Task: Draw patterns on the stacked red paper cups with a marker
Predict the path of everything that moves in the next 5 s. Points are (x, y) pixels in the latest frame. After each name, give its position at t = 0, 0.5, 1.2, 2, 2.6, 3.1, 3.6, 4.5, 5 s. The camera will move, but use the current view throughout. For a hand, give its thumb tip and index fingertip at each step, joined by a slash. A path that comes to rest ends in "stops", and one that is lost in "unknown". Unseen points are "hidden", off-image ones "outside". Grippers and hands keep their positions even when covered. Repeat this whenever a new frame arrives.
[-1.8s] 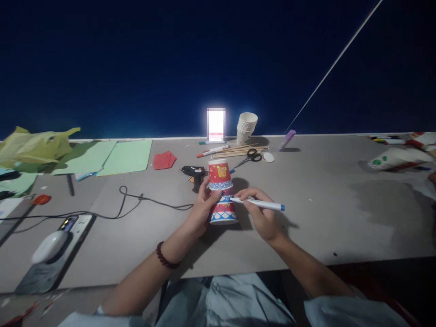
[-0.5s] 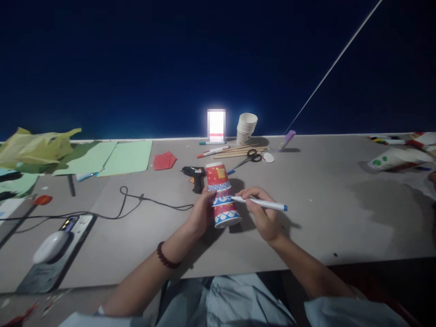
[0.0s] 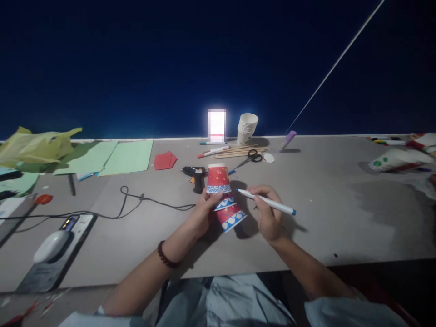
stacked red paper cups: (223, 197) (224, 195) (210, 186) (202, 182) (202, 183) (202, 185) (201, 185) (225, 198) (227, 191)
white marker with blue end: (268, 201) (271, 199) (247, 193) (230, 186) (230, 199) stops
left hand: (224, 191)/(222, 187) (216, 188)/(220, 181) (201, 178)/(214, 178) (192, 175)/(206, 173) (191, 176)/(208, 174) (191, 178)/(210, 176) (189, 177)/(209, 174) (222, 194)/(228, 189) (224, 186)/(228, 182)
right hand: (256, 196)/(251, 195) (260, 193)/(257, 189) (242, 190)/(234, 185) (233, 197)/(223, 189) (215, 147)/(208, 145) unknown

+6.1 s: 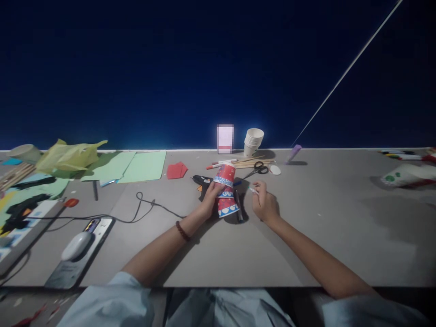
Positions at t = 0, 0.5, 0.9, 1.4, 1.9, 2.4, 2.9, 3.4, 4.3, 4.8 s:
white marker with green end: (254, 190) (260, 187) (265, 188) (255, 187) (253, 194) stops
right hand: (255, 193)/(252, 184) (262, 177)/(259, 175) (249, 186)/(244, 182) (240, 186)/(242, 186) (239, 193)/(239, 193) stops

